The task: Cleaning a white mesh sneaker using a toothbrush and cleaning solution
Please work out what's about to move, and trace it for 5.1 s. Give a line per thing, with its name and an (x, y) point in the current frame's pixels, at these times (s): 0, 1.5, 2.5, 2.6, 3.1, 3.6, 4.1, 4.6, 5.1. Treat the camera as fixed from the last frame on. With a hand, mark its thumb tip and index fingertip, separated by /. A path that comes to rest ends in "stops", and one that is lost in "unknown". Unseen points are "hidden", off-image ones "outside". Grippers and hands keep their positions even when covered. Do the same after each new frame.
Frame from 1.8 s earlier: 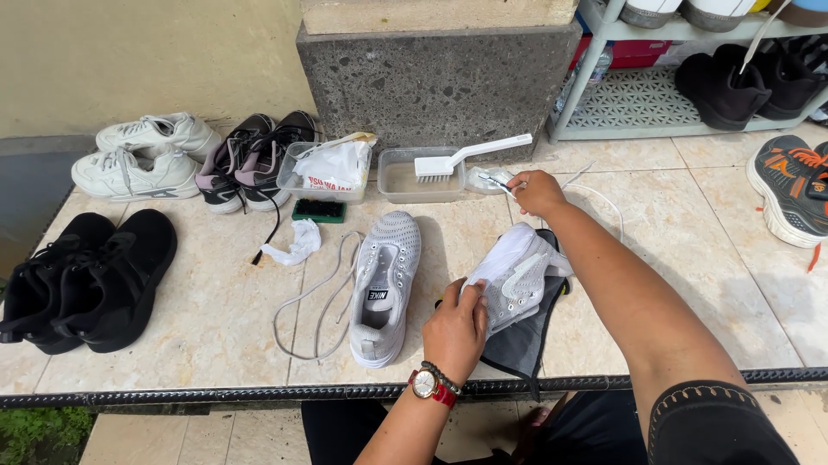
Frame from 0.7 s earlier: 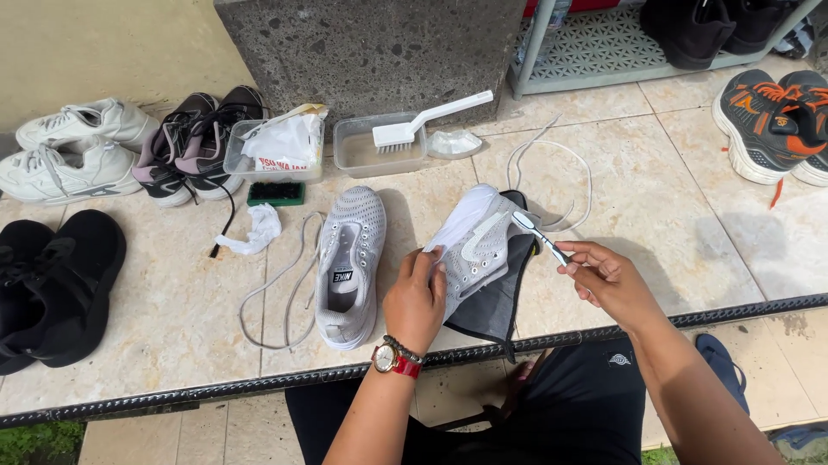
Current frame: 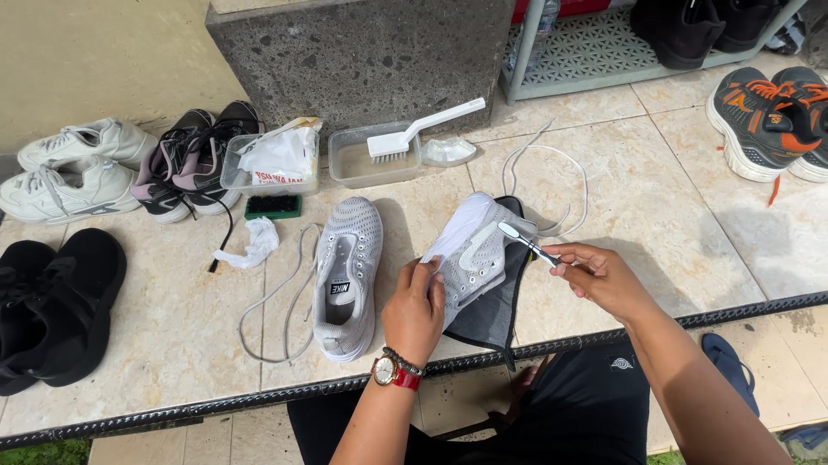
white and black toothbrush: (533, 247) (517, 265) (534, 236) (531, 241) (529, 237) (524, 240) (521, 247) (523, 247) (529, 243)
right hand: (560, 268)/(547, 249) (544, 287)/(532, 268) (556, 258)/(547, 239) (554, 263)/(545, 243) (550, 263)/(542, 241) (540, 266)/(533, 247) (532, 269)/(526, 250) (535, 273)/(529, 253) (539, 267)/(535, 246)

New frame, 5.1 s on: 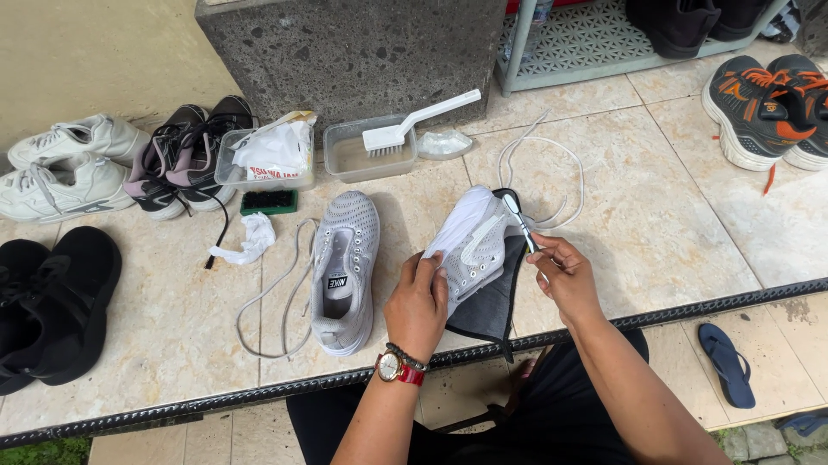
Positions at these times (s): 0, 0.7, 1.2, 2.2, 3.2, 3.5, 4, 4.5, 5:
white and black toothbrush: (527, 234) (522, 234) (521, 242) (517, 268) (514, 265) (500, 279) (513, 265) (534, 254) (513, 273)
right hand: (537, 257)/(533, 236) (533, 259)/(528, 238) (532, 265)/(528, 246) (521, 284)/(516, 258) (515, 281)/(515, 255) (502, 298)/(502, 270) (513, 281)/(513, 256) (537, 264)/(537, 243) (523, 284)/(515, 265)

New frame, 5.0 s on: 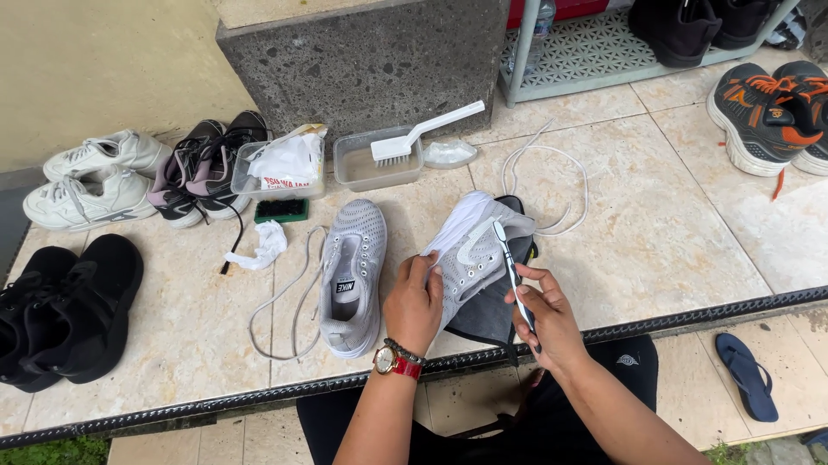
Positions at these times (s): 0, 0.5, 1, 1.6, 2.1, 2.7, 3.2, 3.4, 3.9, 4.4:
white and black toothbrush: (514, 278) (496, 286) (503, 271) (519, 240) (507, 257) (510, 244) (511, 244) (518, 237) (522, 242) (540, 242)
left hand: (436, 270)/(434, 264) (430, 265)/(429, 262) (420, 261)/(420, 259) (421, 261)/(421, 260) (416, 260)/(416, 260) (417, 262)/(417, 259) (419, 262)/(418, 260) (419, 262)/(418, 260) (418, 263)/(418, 260) (426, 266)/(424, 260)
right hand: (524, 288)/(515, 269) (509, 300)/(499, 285) (520, 288)/(511, 268) (533, 262)/(528, 241) (521, 268)/(511, 251) (524, 259)/(515, 241) (522, 262)/(516, 243) (531, 262)/(527, 242) (532, 266)/(529, 245) (546, 262)/(544, 244)

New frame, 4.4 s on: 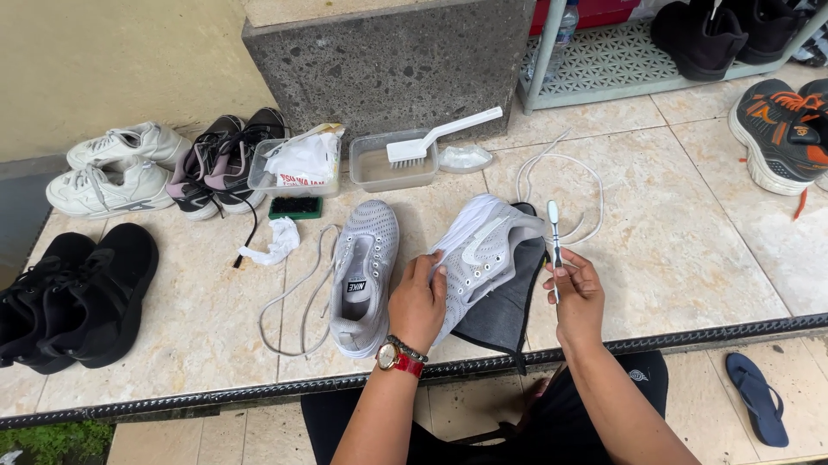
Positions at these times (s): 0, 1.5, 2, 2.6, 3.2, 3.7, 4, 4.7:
white and black toothbrush: (556, 249) (483, 283) (475, 285) (469, 295) (476, 283) (492, 294) (495, 309) (477, 303)
left hand: (441, 268)/(439, 262) (426, 267)/(430, 258) (425, 268)/(432, 255) (424, 270)/(432, 256) stops
right hand: (562, 270)/(560, 252) (499, 307)/(492, 285) (490, 309)/(483, 286) (485, 319)/(477, 296) (493, 304)/(485, 283) (503, 314)/(496, 289) (508, 328)/(500, 301) (493, 324)/(484, 301)

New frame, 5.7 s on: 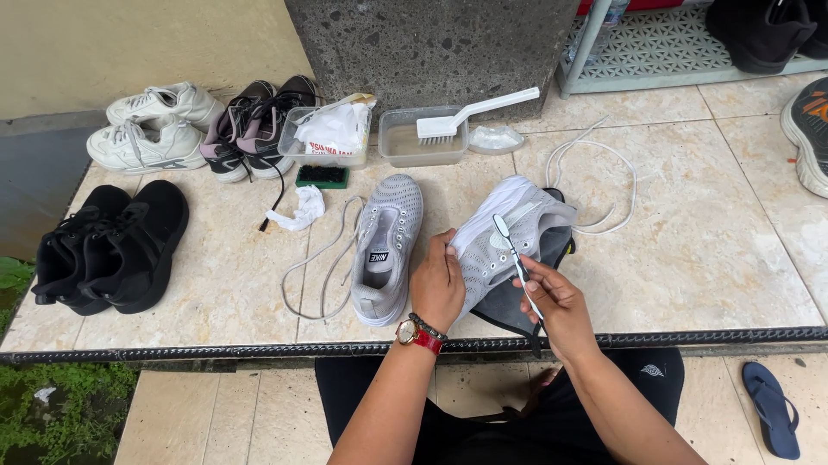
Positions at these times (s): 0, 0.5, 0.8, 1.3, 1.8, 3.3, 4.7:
white and black toothbrush: (517, 262) (489, 293) (501, 285) (508, 296) (522, 276) (592, 224) (561, 250)
right hand: (530, 283)/(523, 260) (507, 312)/(498, 294) (519, 307)/(513, 290) (520, 311)/(511, 297) (537, 294)/(529, 281) (614, 249)/(603, 227) (572, 268)/(565, 249)

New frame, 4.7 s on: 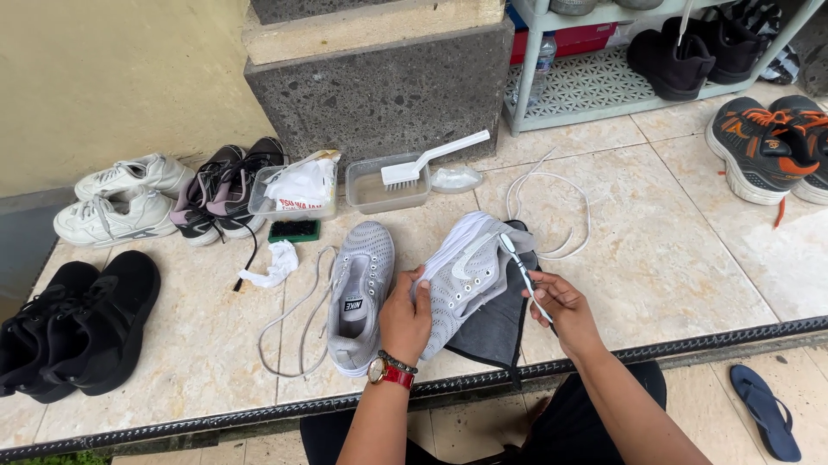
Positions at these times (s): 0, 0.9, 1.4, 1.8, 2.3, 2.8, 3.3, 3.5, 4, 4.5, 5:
white and black toothbrush: (525, 276) (519, 274) (523, 271) (517, 279) (527, 269) (525, 274) (512, 279) (505, 281) (535, 262) (535, 257) (525, 268)
left hand: (421, 284)/(424, 278) (419, 280)/(420, 276) (418, 279)/(419, 275) (417, 280)/(418, 276) (419, 280)/(420, 277) (420, 280)/(421, 277) (421, 281)/(421, 277) (423, 281)/(423, 278) (445, 295)/(442, 287) stops
right hand: (538, 292)/(529, 275) (533, 285)/(524, 270) (535, 281)/(526, 266) (535, 284)/(525, 269) (538, 280)/(530, 266) (534, 285)/(526, 270) (530, 296)/(520, 282) (527, 298)/(517, 284) (558, 279)/(545, 262) (566, 274)/(549, 259) (554, 283)/(539, 268)

